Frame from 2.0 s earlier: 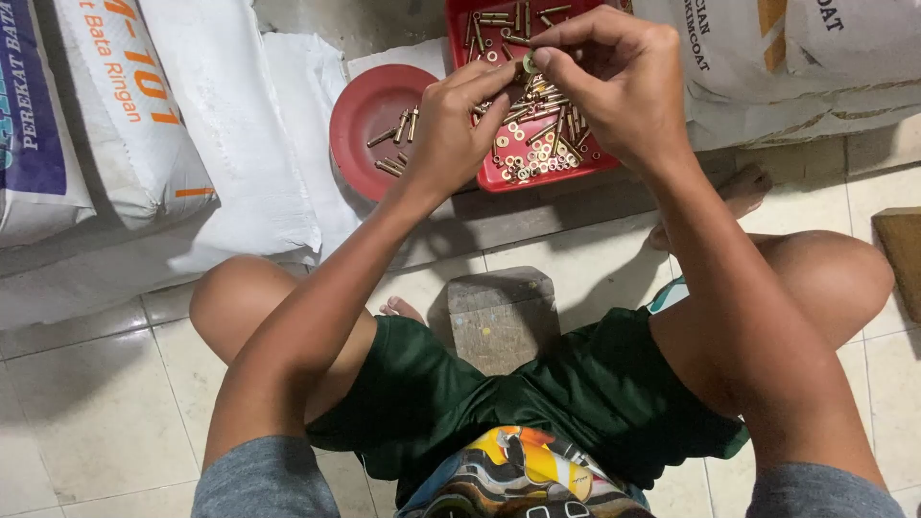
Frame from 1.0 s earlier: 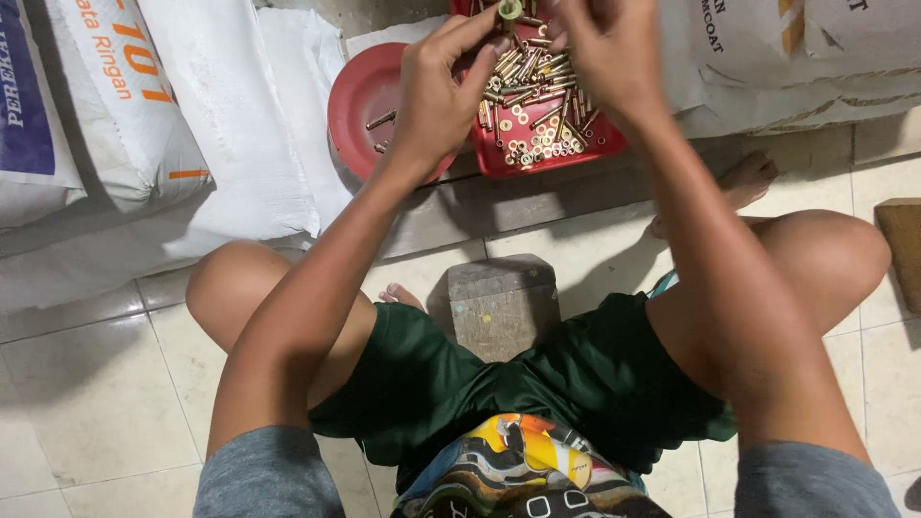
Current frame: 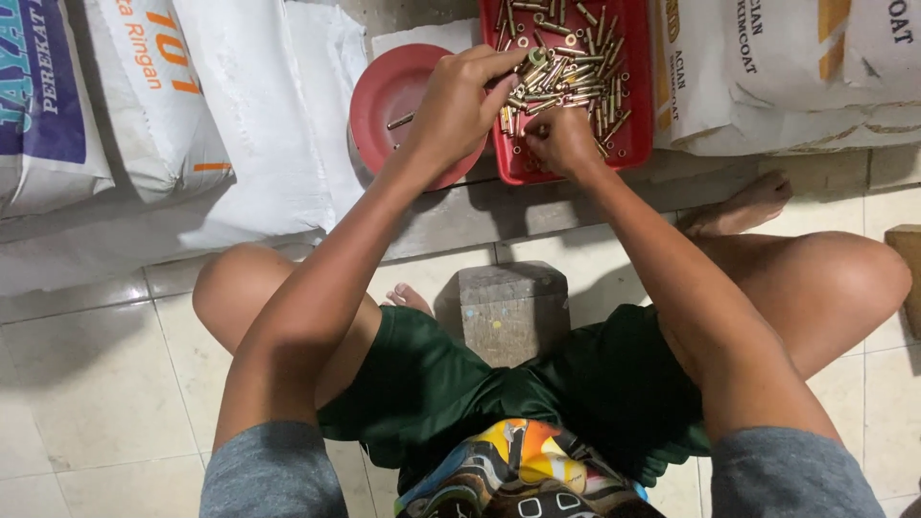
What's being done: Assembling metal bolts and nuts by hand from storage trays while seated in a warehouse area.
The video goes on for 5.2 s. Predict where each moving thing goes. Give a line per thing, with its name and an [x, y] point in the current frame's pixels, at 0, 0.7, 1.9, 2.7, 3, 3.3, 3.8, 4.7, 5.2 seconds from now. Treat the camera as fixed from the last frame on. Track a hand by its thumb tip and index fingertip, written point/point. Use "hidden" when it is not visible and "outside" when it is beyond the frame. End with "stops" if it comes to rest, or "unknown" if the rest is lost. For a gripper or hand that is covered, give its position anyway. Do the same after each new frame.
brass anchor bolt: [532, 62] [568, 47] [557, 55] [565, 54] stops
flat brass washer: [538, 56] [575, 42] [568, 50] [578, 49] [577, 52] [581, 53] [579, 53] hidden hidden
left hand: [514, 77]/[527, 50] [549, 72]/[569, 32] [543, 82]/[559, 47] [551, 81]/[567, 50] [553, 83]/[567, 51] stops
right hand: [528, 137]/[525, 132] [591, 40]/[594, 28] [572, 42]/[579, 25] [588, 45]/[581, 26] [586, 49]/[585, 29] [596, 54]/[589, 32] [595, 51]/[587, 37] [599, 64]/[595, 44] [586, 66]/[585, 44]

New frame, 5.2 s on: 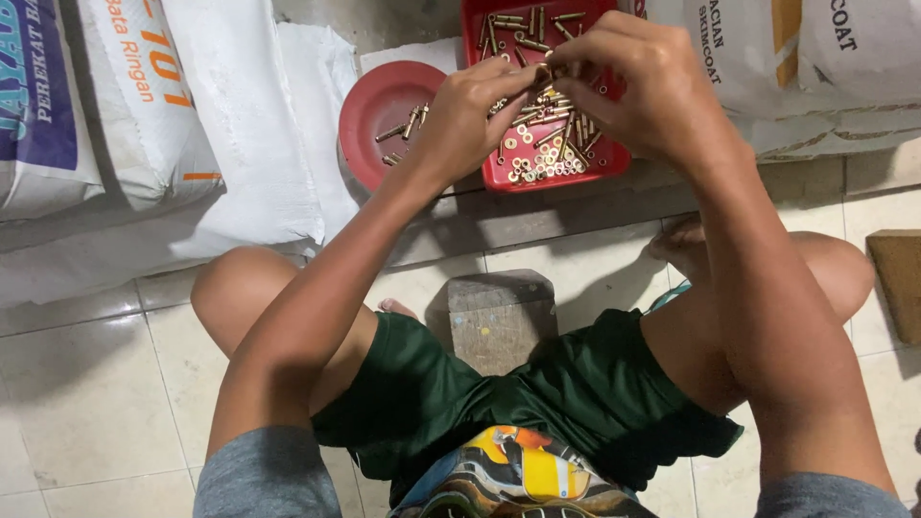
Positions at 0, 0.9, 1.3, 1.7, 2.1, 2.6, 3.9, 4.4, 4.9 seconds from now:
brass anchor bolt: [540, 73] [541, 76] [532, 73] [527, 78] [526, 76] [525, 70] [420, 104] [409, 129] [414, 145]
left hand: [528, 98]/[546, 66] [521, 100]/[539, 67] [512, 96]/[526, 64] [508, 96]/[518, 66] [509, 93]/[519, 64] [512, 90]/[517, 59] [408, 117]/[409, 101] [410, 134]/[409, 109] [507, 144]/[510, 132]
right hand: [556, 77]/[553, 57] [559, 51]/[586, 65] [551, 66]/[558, 50] [546, 89]/[537, 53] [547, 77]/[538, 59] [541, 57]/[558, 75] [423, 97]/[431, 111] [484, 88]/[479, 77] [574, 146]/[573, 130]

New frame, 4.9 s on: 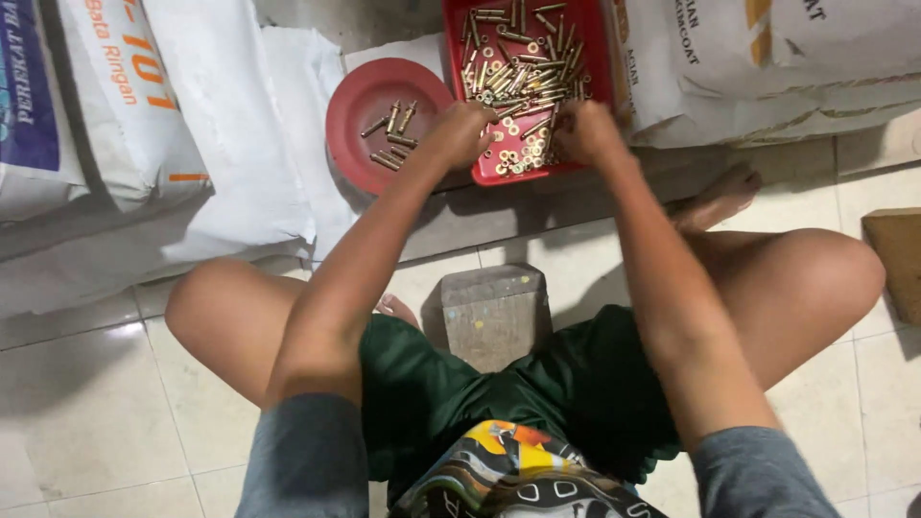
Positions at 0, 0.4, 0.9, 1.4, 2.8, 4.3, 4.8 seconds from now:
brass anchor bolt: hidden hidden [519, 130] [504, 116] [489, 120] [487, 113] [483, 114]
left hand: [492, 135]/[495, 124] [509, 160]/[514, 146] [511, 159]/[516, 141] [492, 99]/[496, 98] [497, 128]/[498, 123] [491, 126]/[488, 110] [485, 123]/[485, 104]
right hand: [560, 135]/[558, 119] [538, 139]/[534, 116] [534, 131]/[534, 126] [510, 119]/[511, 113] [497, 104]/[500, 110] [506, 97]/[503, 97] [491, 109]/[496, 90]

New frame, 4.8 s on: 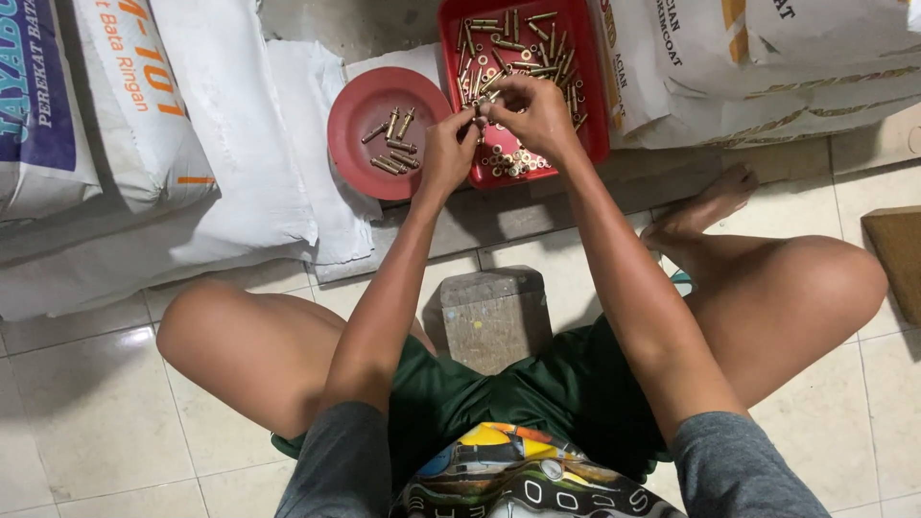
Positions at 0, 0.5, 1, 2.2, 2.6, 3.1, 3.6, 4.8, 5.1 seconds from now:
brass anchor bolt: [476, 115] [470, 117] [476, 102] [454, 71] [445, 62] [448, 62] [448, 61] [461, 55] [456, 62]
flat brass washer: [482, 108] [474, 110] [481, 95] [460, 62] [451, 55] [452, 55] hidden [469, 47] [470, 50]
small brass nut: hidden hidden [498, 112] [457, 57] [450, 45] [445, 45] [443, 47] [461, 42] [456, 51]
left hand: [479, 123]/[479, 105] [470, 121]/[471, 112] [480, 113]/[482, 98] [448, 92]/[453, 78] [447, 79]/[450, 94] [445, 83]/[449, 60] [444, 82]/[449, 53] [453, 75]/[457, 49] [449, 87]/[458, 71]
right hand: [482, 109]/[487, 90] [501, 173]/[504, 160] [494, 116]/[496, 114] [459, 47]/[451, 45] [456, 34]/[449, 26] [448, 38]/[449, 32] [446, 40]/[442, 29] [464, 40]/[459, 30] [475, 58]/[452, 39]

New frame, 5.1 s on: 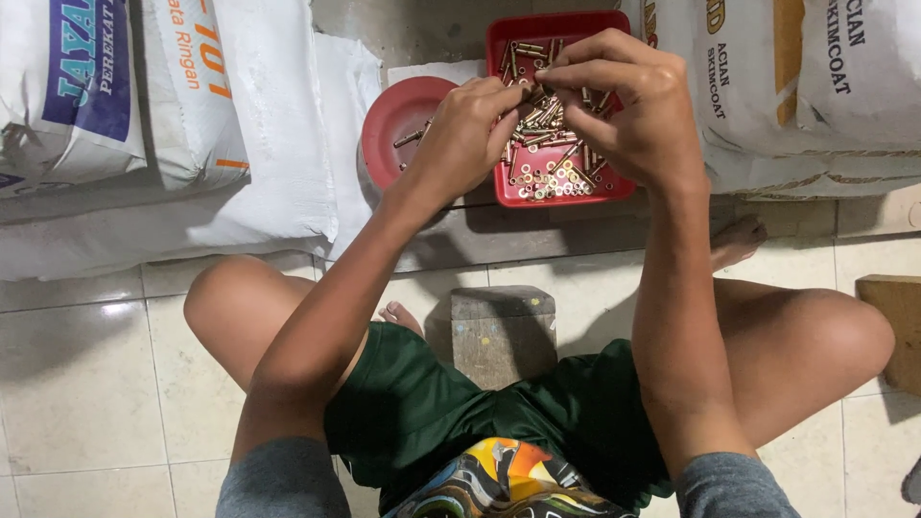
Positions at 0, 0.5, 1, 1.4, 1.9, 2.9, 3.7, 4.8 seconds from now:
left hand: [517, 113]/[528, 99] [521, 106]/[533, 87] [525, 112]/[538, 86] [514, 115]/[522, 113] [522, 117]/[539, 94] [522, 115]/[527, 111] [506, 95]/[502, 78] [530, 85]/[516, 110]
right hand: [557, 93]/[542, 73] [542, 75]/[552, 73] [542, 91]/[562, 74] [558, 90]/[544, 73] [536, 90]/[555, 82] [554, 96]/[545, 57] [547, 73]/[541, 100] [566, 52]/[571, 116]

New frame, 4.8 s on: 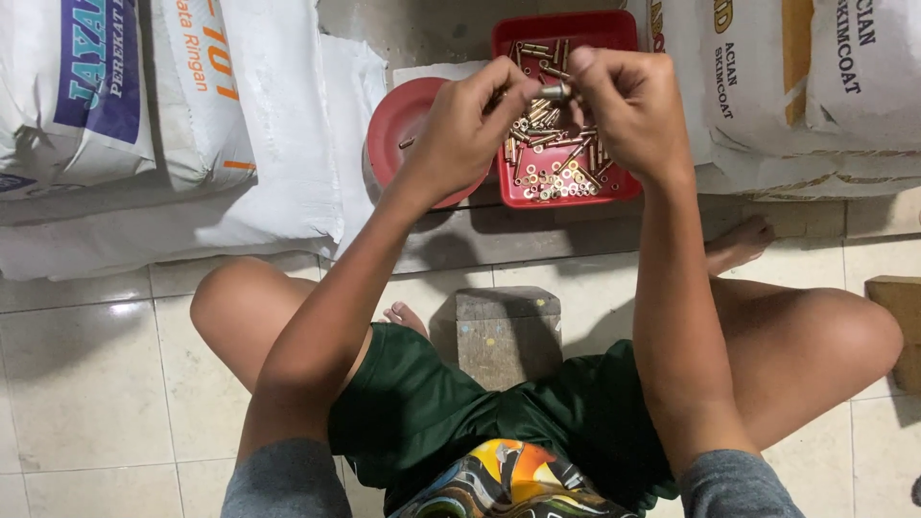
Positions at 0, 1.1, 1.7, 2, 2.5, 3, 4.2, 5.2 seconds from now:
brass anchor bolt: [548, 91] [530, 91] [517, 78] [481, 102] [453, 151] [453, 151] [453, 151] hidden
brass anchor bolt: hidden hidden hidden hidden hidden hidden [556, 98] [535, 99]
left hand: [536, 86]/[521, 111] [515, 54]/[499, 122] [506, 59]/[495, 106] [464, 93]/[472, 92] [430, 126]/[420, 108] [546, 162]/[556, 147] [549, 99]/[545, 98] [535, 115]/[533, 92]
right hand: [572, 53]/[576, 116] [538, 108]/[544, 81] [525, 83]/[532, 77] [499, 94]/[498, 122] [502, 134]/[503, 111] [568, 167]/[564, 143] [563, 118]/[565, 112] [547, 81]/[547, 81]

